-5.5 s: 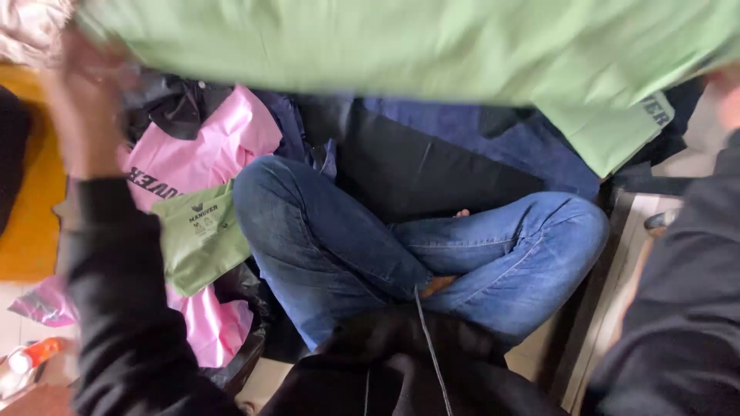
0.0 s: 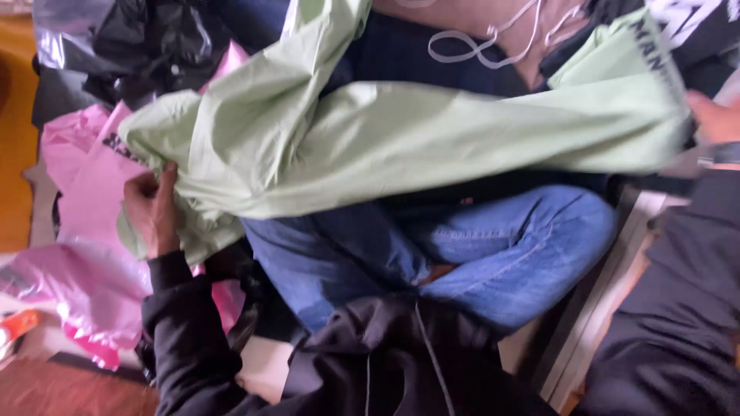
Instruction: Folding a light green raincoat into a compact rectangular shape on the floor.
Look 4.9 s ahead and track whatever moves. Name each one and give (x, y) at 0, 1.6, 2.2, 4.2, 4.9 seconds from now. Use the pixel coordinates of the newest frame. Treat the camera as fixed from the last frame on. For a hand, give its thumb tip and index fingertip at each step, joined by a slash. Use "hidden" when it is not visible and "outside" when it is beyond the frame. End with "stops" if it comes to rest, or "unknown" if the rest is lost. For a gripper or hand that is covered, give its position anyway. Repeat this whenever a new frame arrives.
light green rain pants: (370, 139) (353, 59) (382, 70) (408, 62) (400, 80)
left hand: (169, 168)/(153, 179) outside (323, 72)/(316, 55) (345, 3)/(297, 19) (330, 1)/outside
right hand: (684, 74)/(715, 68) (631, 52)/(634, 74) (629, 52)/(625, 68) outside (609, 94)/(614, 75)

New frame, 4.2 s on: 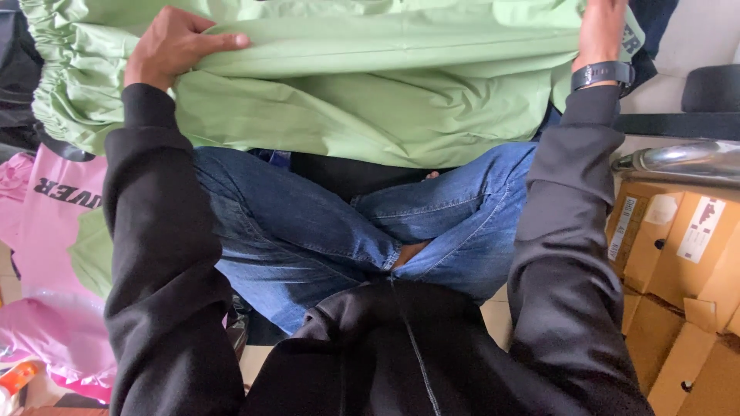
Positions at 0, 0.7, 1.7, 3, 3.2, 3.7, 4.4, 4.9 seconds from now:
light green rain pants: (318, 75) (308, 93) (296, 87) (283, 95) (281, 98) (284, 95) (283, 100) (279, 94)
left hand: (242, 36)/(201, 60) (224, 37)/(206, 14) (411, 100)/(401, 133) (413, 121)/(416, 146) (414, 123)/(415, 145) (357, 71)/(363, 110) (344, 62)/(351, 104) (350, 65)/(358, 104)
right hand: outside (494, 59)/(495, 41) (425, 89)/(433, 113) (443, 77)/(432, 81) (449, 78)/(436, 75) (417, 105)/(435, 109) (424, 99)/(428, 77) (456, 74)/(466, 49)

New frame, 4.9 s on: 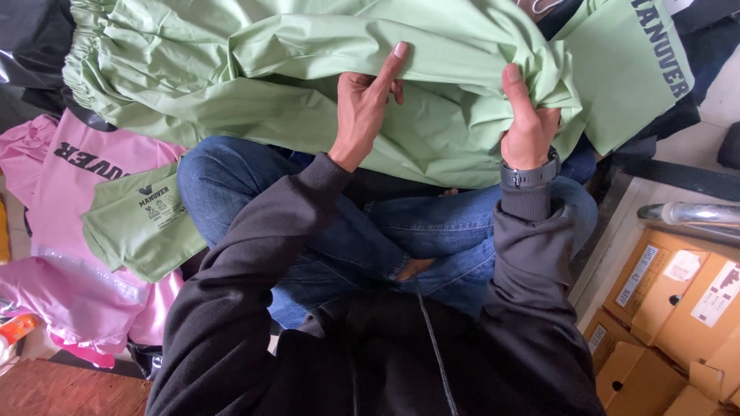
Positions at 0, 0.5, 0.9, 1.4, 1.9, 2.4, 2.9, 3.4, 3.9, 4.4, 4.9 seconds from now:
light green rain pants: (318, 75) (316, 82) (323, 82) (317, 83) (311, 80) (311, 83) (322, 90) (326, 74) (419, 82) (445, 97) (438, 97)
left hand: (400, 54)/(400, 97) (394, 52)/(392, 98) (445, 112)/(445, 95) (426, 101)/(435, 98) (440, 110)/(445, 109) (457, 154)/(453, 161) (447, 130)/(442, 97) (429, 128)/(425, 116) (370, 96)/(358, 35) (382, 101)/(365, 87) (358, 85)/(340, 43)
right hand: (511, 78)/(527, 52) (468, 92)/(469, 97) (482, 82)/(481, 73) (462, 109)/(464, 82) (483, 91)/(480, 73) (492, 91)/(491, 68) (515, 88)/(515, 77) (467, 105)/(473, 86) (624, 51)/(625, 42) (658, 58)/(652, 43) (647, 62)/(639, 45)

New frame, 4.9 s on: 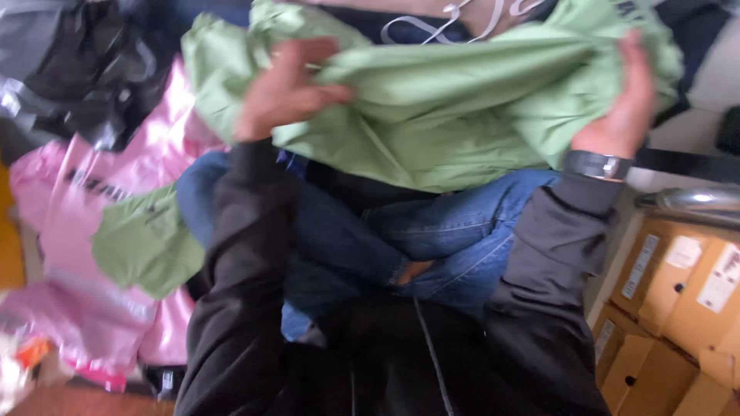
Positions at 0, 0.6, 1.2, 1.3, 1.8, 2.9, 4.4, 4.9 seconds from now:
light green rain pants: (422, 98) (379, 90) (373, 96) (370, 94) (350, 94) (358, 105) (284, 150) (308, 136)
left hand: (340, 94)/(319, 54) (323, 63)/(298, 24) (367, 74)/(355, 85) (358, 75)/(347, 87) (419, 193)/(416, 184) (386, 104)/(372, 92) (246, 250)/(273, 246) (275, 250)/(286, 261)
right hand: (632, 44)/(623, 26) (506, 96)/(509, 74) (484, 85)/(486, 74) (498, 73)/(485, 77) (454, 89)/(449, 97) (407, 136)/(404, 121) (257, 267)/(255, 256) (272, 265)/(284, 268)

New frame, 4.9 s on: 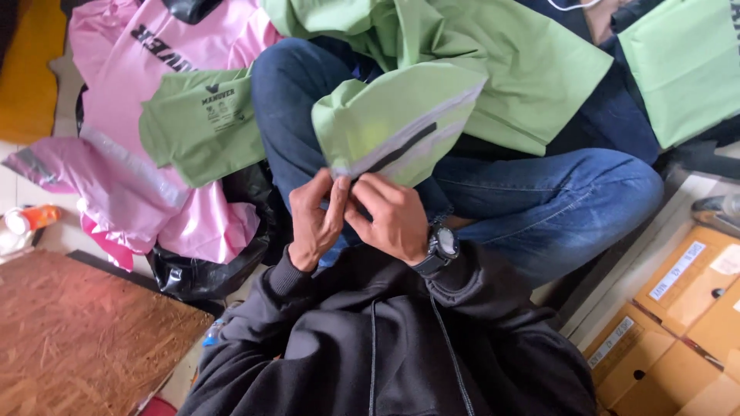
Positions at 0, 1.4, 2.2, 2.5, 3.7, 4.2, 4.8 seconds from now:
light green rain pants: (428, 64) (419, 58) (423, 63) (431, 57) (544, 56) (519, 35) (519, 35)
left hand: (341, 178)/(346, 193) (318, 190)/(323, 196) (295, 156)/(300, 189) (335, 155)/(296, 181) outside outside outside
right hand: (339, 192)/(349, 200) (346, 162)/(352, 169) (400, 125)/(400, 133) (438, 145)/(441, 145) outside (619, 105)/(647, 92) (698, 103)/(656, 127)

